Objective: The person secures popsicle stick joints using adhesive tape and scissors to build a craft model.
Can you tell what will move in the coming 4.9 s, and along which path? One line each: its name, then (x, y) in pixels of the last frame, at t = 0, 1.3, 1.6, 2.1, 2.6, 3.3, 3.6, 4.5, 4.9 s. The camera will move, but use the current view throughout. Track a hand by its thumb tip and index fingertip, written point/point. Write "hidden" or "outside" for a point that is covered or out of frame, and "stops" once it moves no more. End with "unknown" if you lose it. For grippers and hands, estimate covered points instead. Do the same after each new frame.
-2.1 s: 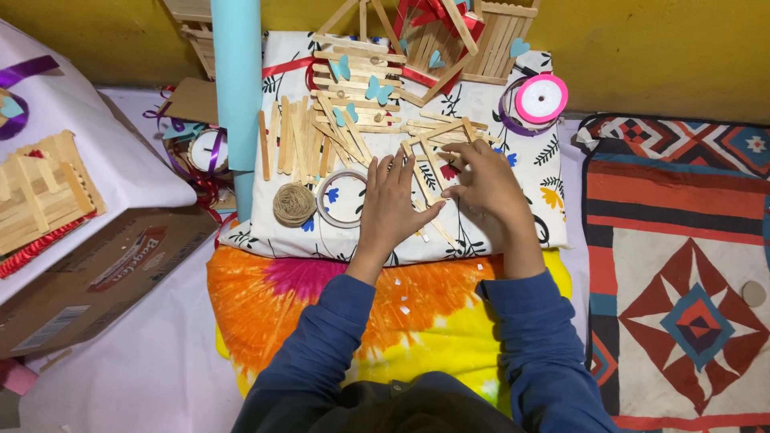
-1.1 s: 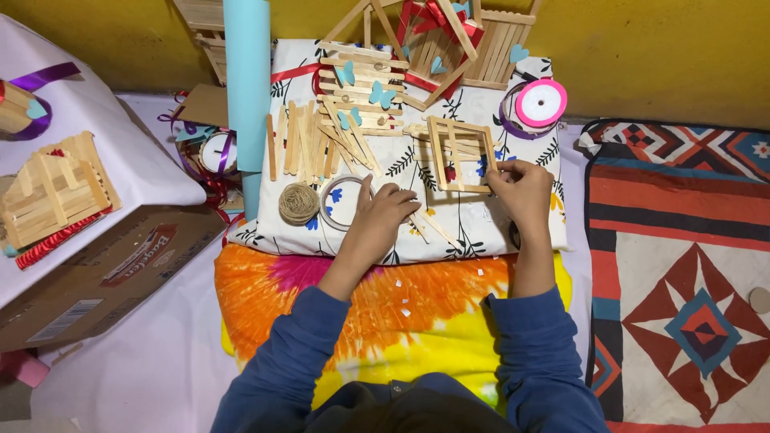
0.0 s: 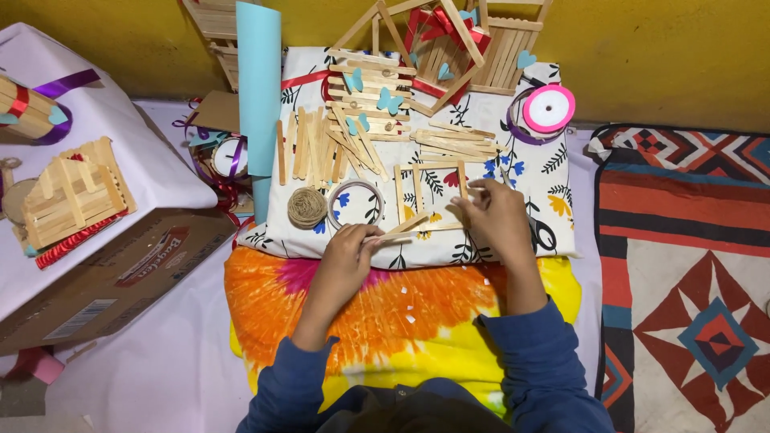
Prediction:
taped popsicle stick: (401, 227) (404, 170) (403, 171) (410, 177) (412, 176) (408, 178) stops
taped popsicle stick: (387, 237) (355, 191) stops
left hand: (375, 242)/(380, 237) (420, 184)/(417, 185) (420, 185)/(417, 185) (423, 189)/(420, 188) (425, 190)/(421, 191) (422, 187)/(418, 189) stops
right hand: (460, 203)/(471, 191) (431, 191)/(426, 181) (432, 193)/(431, 184) (431, 197)/(429, 189) (430, 198)/(430, 192) (438, 195)/(438, 186) (433, 191)/(435, 186) (433, 187)/(435, 189) (452, 181)/(452, 186)

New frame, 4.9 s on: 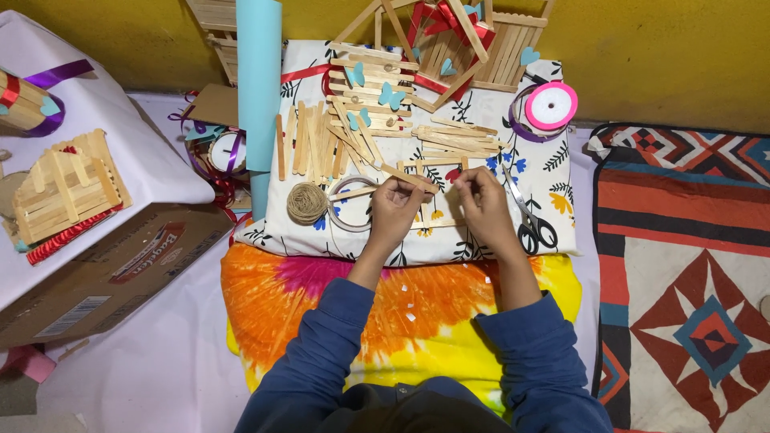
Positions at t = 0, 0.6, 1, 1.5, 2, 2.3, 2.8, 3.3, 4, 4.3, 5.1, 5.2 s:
taped popsicle stick: (410, 179) (435, 186) (426, 188) (406, 194) (405, 194) (404, 194) (404, 193) (406, 195) (405, 194) (404, 193) (404, 189) (403, 187)
left hand: (424, 187)/(421, 188) (426, 194)/(427, 188) (427, 193)/(426, 191) (434, 193)/(433, 192) (433, 194)/(432, 197) (433, 194)/(431, 198) (433, 196)/(430, 201) (436, 196)/(432, 204) (434, 197)/(430, 203) (432, 196)/(428, 201) stops
right hand: (457, 181)/(457, 186) (501, 180)/(495, 176) (464, 180)/(463, 178) (443, 189)/(442, 182) (444, 193)/(442, 184) (445, 195)/(440, 184) (447, 197)/(440, 185) (445, 195)/(440, 184) (445, 199)/(438, 186) (453, 189)/(451, 184) (442, 190)/(438, 192) (444, 191)/(440, 194)

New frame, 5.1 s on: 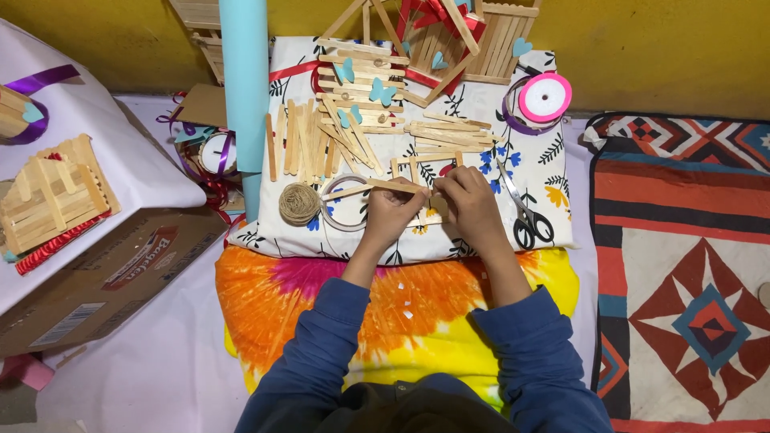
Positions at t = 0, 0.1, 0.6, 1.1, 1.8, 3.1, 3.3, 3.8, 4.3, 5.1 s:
taped popsicle stick: (398, 186) (397, 184) (401, 181) (448, 185) (442, 185) (442, 187) (443, 189) (442, 187) (438, 182) (446, 191)
left hand: (427, 194)/(424, 194) (427, 194)/(424, 194) (423, 188)/(422, 188) (438, 201)/(441, 203) (409, 200)/(411, 181) (445, 221)/(412, 184) (447, 223)/(413, 185) (446, 223)/(412, 186) (435, 217)/(413, 183) (442, 217)/(411, 180)
right hand: (436, 187)/(433, 189) (438, 187)/(435, 191) (508, 196)/(499, 189) (445, 191)/(447, 193) (443, 199)/(446, 192) (447, 196)/(449, 188) (452, 174)/(448, 163) (442, 170)/(436, 158) (455, 179)/(459, 153) (463, 174)/(453, 165)

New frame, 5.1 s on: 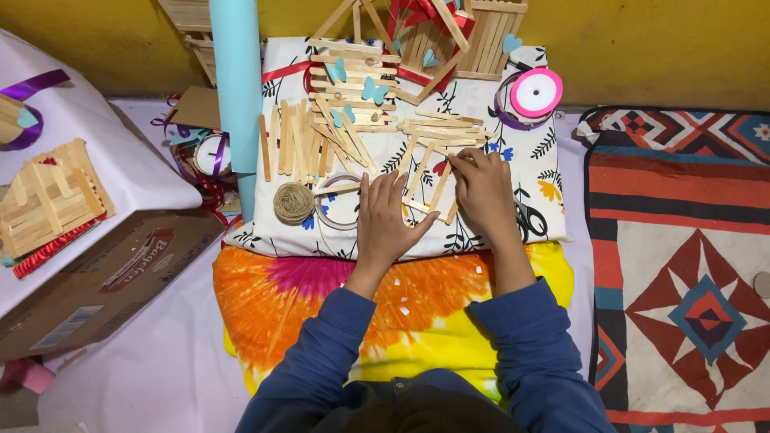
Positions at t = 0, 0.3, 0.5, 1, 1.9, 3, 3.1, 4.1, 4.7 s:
square popsicle stick frame: (436, 182) (433, 180) (433, 182) (434, 196) stops
taped popsicle stick: (442, 185) (441, 182) (442, 184) (439, 205) stops
taped popsicle stick: (345, 188) (345, 188) (345, 188) (345, 188) (403, 196) (397, 185) stops
left hand: (438, 211)/(406, 175) (437, 212)/(406, 175) (434, 211)/(405, 172) (399, 195)/(404, 173) (410, 193)/(414, 192) (424, 185)/(421, 186) stops
right hand: (458, 168)/(448, 159) (462, 166)/(453, 155) (465, 170)/(458, 153) (461, 189)/(464, 179) (436, 186)/(433, 186) (429, 185)/(426, 176) stops

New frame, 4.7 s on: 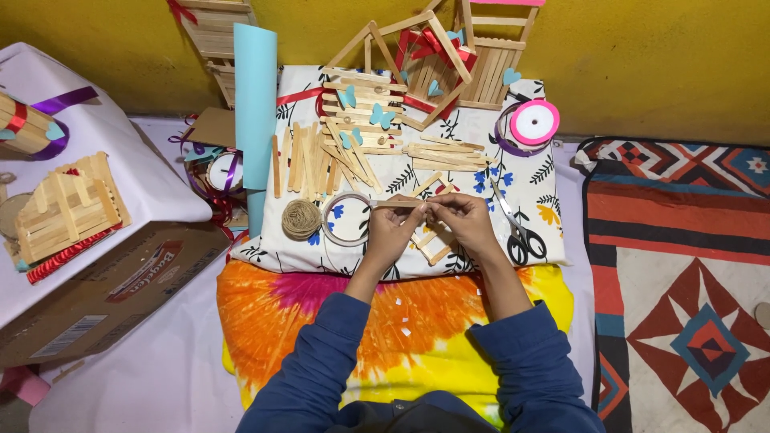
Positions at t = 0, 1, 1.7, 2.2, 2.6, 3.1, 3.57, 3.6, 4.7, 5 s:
taped popsicle stick: (401, 203) (400, 196) (403, 196) (404, 190) (427, 205) (436, 203) (403, 209) stops
right hand: (433, 208)/(429, 198) (430, 211)/(434, 211) (430, 207)/(431, 207) (487, 200)/(488, 202) (499, 200)/(495, 199) (480, 193)/(474, 185) (441, 200)/(438, 199) (437, 202)/(434, 200) (433, 209)/(435, 202) (432, 211)/(435, 202)

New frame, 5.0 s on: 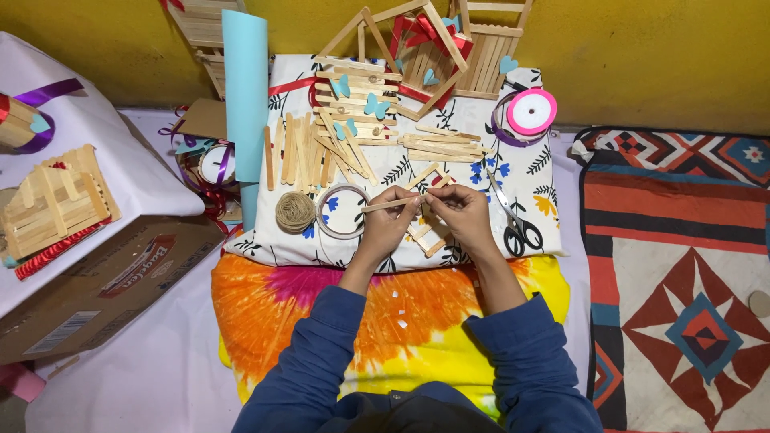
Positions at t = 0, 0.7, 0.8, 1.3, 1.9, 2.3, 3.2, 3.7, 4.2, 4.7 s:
taped popsicle stick: (393, 203) (390, 188) (391, 186) (396, 178) (390, 178) (391, 180) (395, 179) (396, 180) (393, 169) (421, 174)
left hand: (417, 199)/(417, 198) (417, 196)/(419, 189) (417, 196)/(420, 188) (417, 196)/(421, 190) (411, 193)/(413, 193) (412, 195)/(413, 197) (415, 198)/(416, 201) (416, 198)/(417, 200) (404, 185)/(414, 179) (415, 195)/(429, 200)
right hand: (426, 200)/(429, 190) (425, 201)/(428, 196) (423, 201)/(427, 197) (418, 208)/(422, 205) (429, 202)/(429, 197) (423, 202)/(420, 203) (423, 206)/(424, 204) (426, 203)/(428, 207) (502, 193)/(505, 196) (469, 183)/(463, 175)

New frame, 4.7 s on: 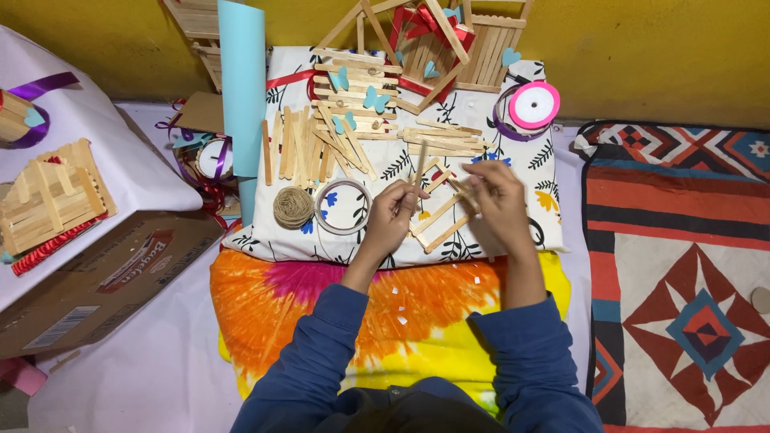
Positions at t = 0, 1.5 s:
taped popsicle stick: (420, 171) (420, 207)
left hand: (414, 193)/(428, 197) (426, 244)/(391, 187)
right hand: (469, 180)/(463, 172) (423, 206)/(422, 199)

